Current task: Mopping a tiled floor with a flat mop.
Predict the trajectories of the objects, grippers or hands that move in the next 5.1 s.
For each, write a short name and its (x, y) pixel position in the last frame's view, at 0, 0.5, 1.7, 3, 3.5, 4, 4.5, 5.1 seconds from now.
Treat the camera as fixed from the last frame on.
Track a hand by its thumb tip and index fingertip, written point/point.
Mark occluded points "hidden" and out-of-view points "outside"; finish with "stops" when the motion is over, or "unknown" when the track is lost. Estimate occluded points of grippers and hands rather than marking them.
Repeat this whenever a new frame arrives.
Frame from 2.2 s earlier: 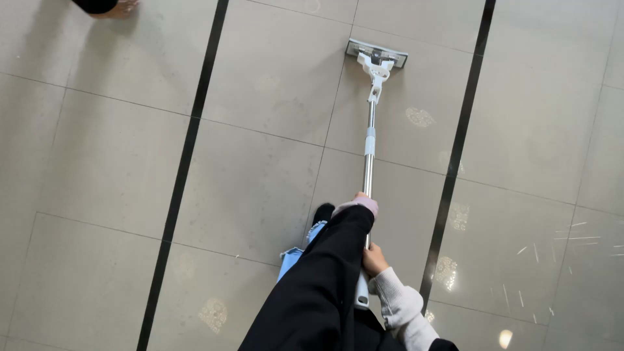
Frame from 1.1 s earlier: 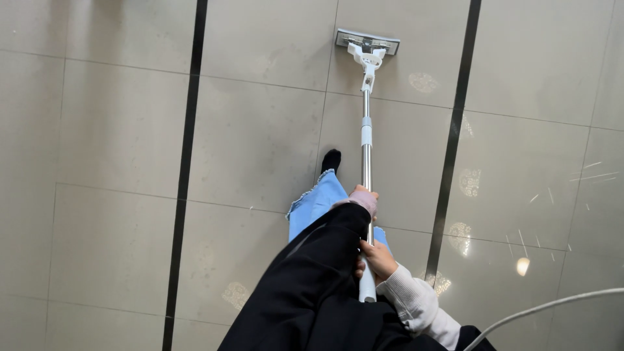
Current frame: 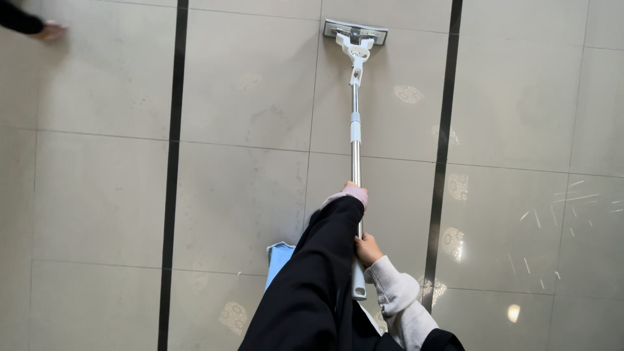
white flat mop with metal handle: (356, 131) (355, 131) (364, 149) (358, 125) (329, 120) (342, 138) (344, 107) (359, 111)
left hand: (361, 211)/(359, 196) (361, 208)/(361, 198) (380, 191)/(378, 195) (350, 162)/(346, 164) (358, 198)/(352, 197) (356, 197)/(348, 194) (372, 162)/(362, 160) (372, 152)/(368, 155)
right hand: (352, 232)/(350, 234) (354, 235)/(351, 238) (367, 221)/(363, 228) (367, 254)/(371, 244) (316, 306)/(324, 272) (291, 287)/(310, 270) (336, 329)/(323, 298) (370, 233)/(390, 198)

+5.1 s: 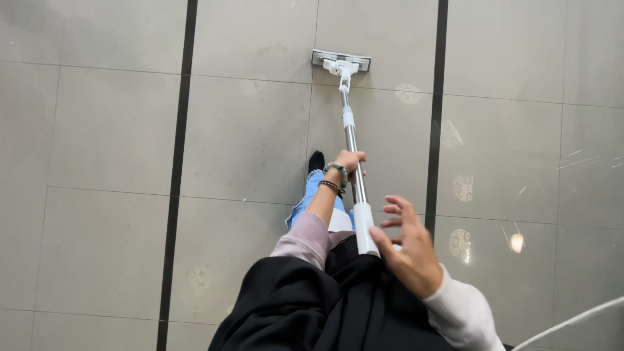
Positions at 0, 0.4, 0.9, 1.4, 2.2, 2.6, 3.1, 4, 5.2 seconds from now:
white flat mop with metal handle: (348, 119) (350, 122) (345, 99) (367, 89) (372, 98) (368, 98) (359, 112) (363, 122) (352, 114)
left hand: (365, 157)/(361, 161) (379, 148)/(371, 141) (499, 292)/(477, 243) outside outside/(524, 318) (474, 345)/outside (548, 323)/(541, 306) (381, 170)/(360, 152) (362, 170)/(354, 149)
right hand: (371, 228)/(386, 193) (365, 196)/(361, 199) (351, 111)/(353, 99) (391, 99)/(383, 90) (400, 126)/(389, 114) (398, 129)/(386, 116) (387, 168)/(371, 151) (383, 201)/(387, 189) (361, 193)/(368, 183)

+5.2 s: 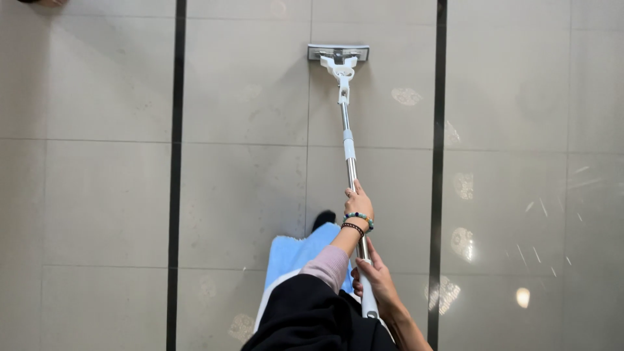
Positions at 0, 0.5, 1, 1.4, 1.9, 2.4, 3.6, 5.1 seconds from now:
white flat mop with metal handle: (349, 147) (366, 167) (357, 152) (352, 133) (356, 156) (370, 167) (366, 132) (390, 159)
left hand: (362, 203)/(352, 178) (380, 232)/(367, 201) (368, 204)/(360, 181) (360, 184)/(353, 162) (367, 215)/(358, 189) (387, 230)/(375, 200) (375, 191)/(366, 164) (408, 215)/(396, 189)
right hand: (358, 260)/(367, 237) (380, 296)/(388, 273) (363, 263)/(373, 244) (358, 238)/(365, 221) (366, 276)/(378, 253) (391, 295)/(399, 271) (373, 241)/(383, 220) (411, 279)/(418, 259)

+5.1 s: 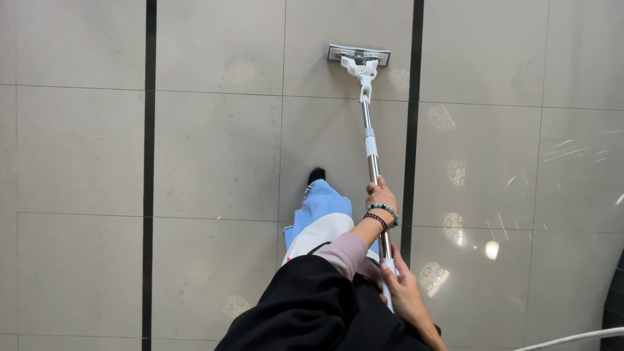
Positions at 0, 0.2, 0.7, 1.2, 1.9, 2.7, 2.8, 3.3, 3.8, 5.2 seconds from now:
white flat mop with metal handle: (371, 145) (367, 147) (362, 112) (363, 98) (371, 135) (374, 133) (371, 120) (366, 71) (372, 74) (377, 149)
left hand: (385, 202)/(376, 175) (380, 205)/(371, 180) (370, 168)/(363, 144) (371, 161)/(364, 135) (386, 192)/(377, 170) (393, 193)/(382, 168) (387, 178)/(377, 155) (377, 132)/(372, 110) (378, 140)/(371, 115) (398, 203)/(387, 182)
right hand: (383, 267)/(392, 246) (377, 269)/(386, 247) (363, 223)/(374, 207) (364, 210)/(376, 195) (387, 256)/(397, 238) (399, 260)/(406, 239) (390, 240)/(397, 221) (380, 168)/(389, 156) (377, 182)/(387, 169) (404, 282)/(414, 258)

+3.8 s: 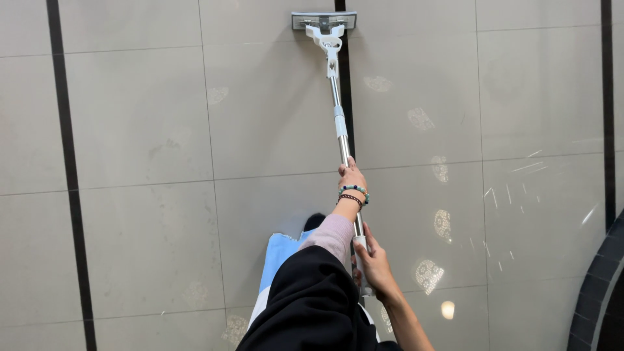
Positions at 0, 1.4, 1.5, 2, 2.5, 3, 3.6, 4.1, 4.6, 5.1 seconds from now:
white flat mop with metal handle: (340, 125) (354, 195) (347, 183) (336, 150) (329, 175) (324, 189) (325, 189) (303, 163) (308, 165) (316, 196)
left hand: (355, 183)/(345, 158) (380, 248)/(367, 226) (371, 236)/(360, 214) (351, 197)/(342, 176) (344, 223)/(336, 200) (343, 237)/(330, 212) (342, 238)/(331, 214) (322, 203)/(312, 184) (323, 214)/(315, 191) (337, 244)/(325, 218)
right hand: (355, 243)/(364, 224) (393, 335)/(401, 306) (381, 320)/(388, 292) (346, 268)/(355, 244) (340, 302)/(353, 273) (342, 325)/(353, 289) (343, 337)/(353, 287) (322, 294)/(332, 256) (324, 284)/(333, 259) (339, 327)/(348, 298)

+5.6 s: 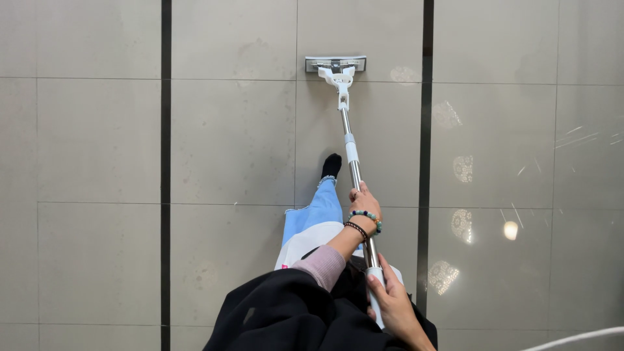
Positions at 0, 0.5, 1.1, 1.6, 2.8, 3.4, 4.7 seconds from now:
white flat mop with metal handle: (351, 151) (345, 138) (343, 92) (353, 132) (360, 131) (359, 116) (360, 131)
left hand: (368, 206)/(356, 182) (355, 201)/(350, 175) (349, 153)/(349, 139) (362, 190)/(358, 170) (381, 189)/(370, 166) (374, 170)/(367, 147) (378, 184)/(371, 161)
right hand: (369, 276)/(375, 254) (356, 258)/(362, 239) (348, 197)/(355, 184) (359, 247)/(367, 232) (383, 251)/(384, 236) (372, 226)/(378, 211) (378, 246)/(383, 230)

